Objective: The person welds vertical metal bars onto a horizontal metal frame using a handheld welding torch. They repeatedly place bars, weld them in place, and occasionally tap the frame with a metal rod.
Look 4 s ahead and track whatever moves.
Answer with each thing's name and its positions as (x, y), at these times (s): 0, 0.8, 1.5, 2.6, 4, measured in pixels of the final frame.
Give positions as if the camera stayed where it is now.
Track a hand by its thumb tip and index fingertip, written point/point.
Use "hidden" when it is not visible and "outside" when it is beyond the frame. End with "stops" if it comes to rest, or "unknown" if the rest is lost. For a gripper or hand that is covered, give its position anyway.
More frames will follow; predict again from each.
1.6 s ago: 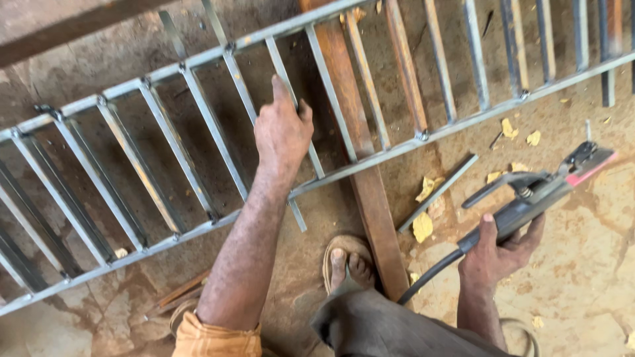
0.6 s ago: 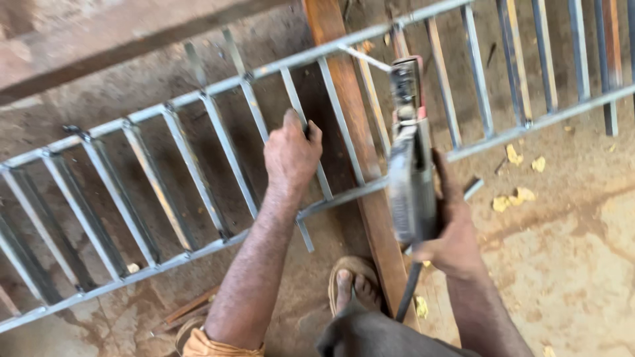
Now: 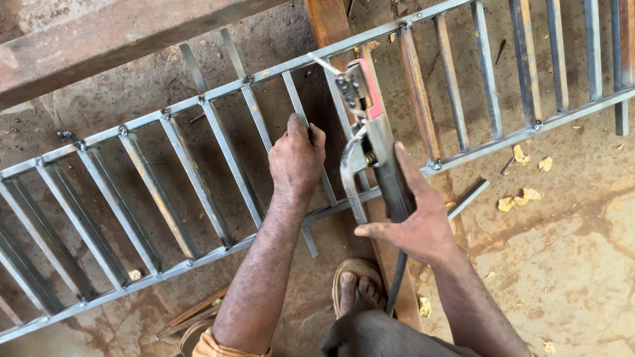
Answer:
welding electrode holder with pink tip: (379, 149) (363, 150) (362, 154) (392, 163) (409, 247)
left hand: (312, 126)/(301, 127) (315, 126)/(303, 125) (326, 142)/(309, 138) (324, 134)/(311, 134) (263, 147)/(315, 129)
right hand: (357, 241)/(400, 145) (348, 237)/(381, 148) (344, 237)/(378, 150) (364, 239)/(410, 158) (411, 321)/(428, 253)

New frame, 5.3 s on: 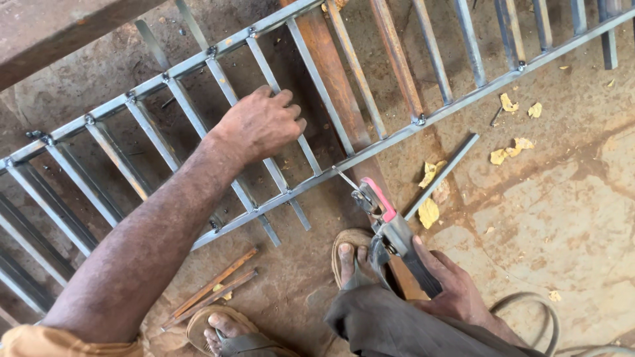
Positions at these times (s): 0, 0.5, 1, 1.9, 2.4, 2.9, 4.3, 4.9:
welding electrode holder with pink tip: (397, 233) (396, 233) (393, 239) (389, 255) (391, 248) hidden (535, 213) (535, 213)
grey square metal bar: (442, 177) (442, 177) (442, 177) (442, 177) (442, 177) (442, 177) (468, 151) (331, 79)
left hand: (284, 136)/(285, 129) (286, 143)/(294, 128) (276, 132)/(288, 126) (280, 134)/(282, 131) (284, 135)/(294, 131) (289, 132)/(291, 126) (354, 178)/(354, 157) (321, 146)/(314, 136)
right hand: (412, 304)/(418, 240) (410, 306)/(415, 247) (410, 314)/(413, 247) (410, 312)/(408, 247) (404, 307)/(408, 247) (414, 276)/(426, 223) (447, 189)/(449, 178) (345, 119)/(350, 107)

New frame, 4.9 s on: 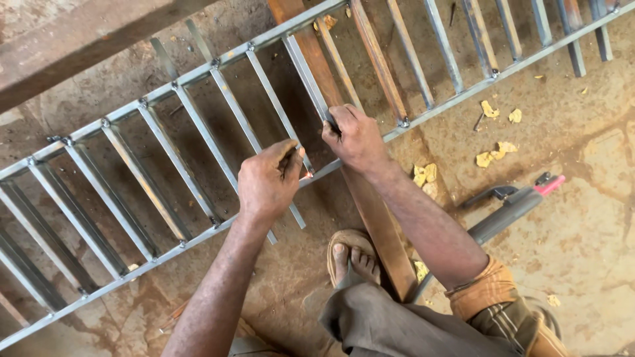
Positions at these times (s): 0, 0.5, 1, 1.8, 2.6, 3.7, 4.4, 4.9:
grey square metal bar: (313, 91) (314, 103) (327, 151) (319, 128) (331, 157) (410, 117) (553, 170) (319, 119)
left hand: (303, 152)/(297, 143) (314, 147)/(305, 135) (304, 91)/(288, 93) (315, 95)/(292, 76) (289, 96)/(275, 95) (278, 70)/(281, 87) (293, 63)/(293, 75) (304, 77)/(285, 75)
right hand: (326, 127)/(331, 116) (310, 121)/(325, 113) (315, 120)/(317, 106) (315, 121)/(319, 111) (312, 124)/(315, 112) (442, 87)/(443, 92) (522, 140)/(525, 139) (321, 119)/(319, 89)

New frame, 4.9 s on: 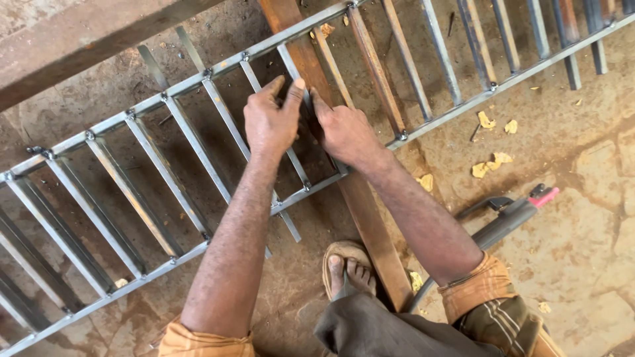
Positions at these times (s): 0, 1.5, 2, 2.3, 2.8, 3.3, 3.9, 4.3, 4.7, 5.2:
rusty orange metal rod: (241, 259) (241, 259) (241, 259) (208, 321) (363, 220) (380, 194) (374, 195) (381, 185) (368, 202) (434, 189)

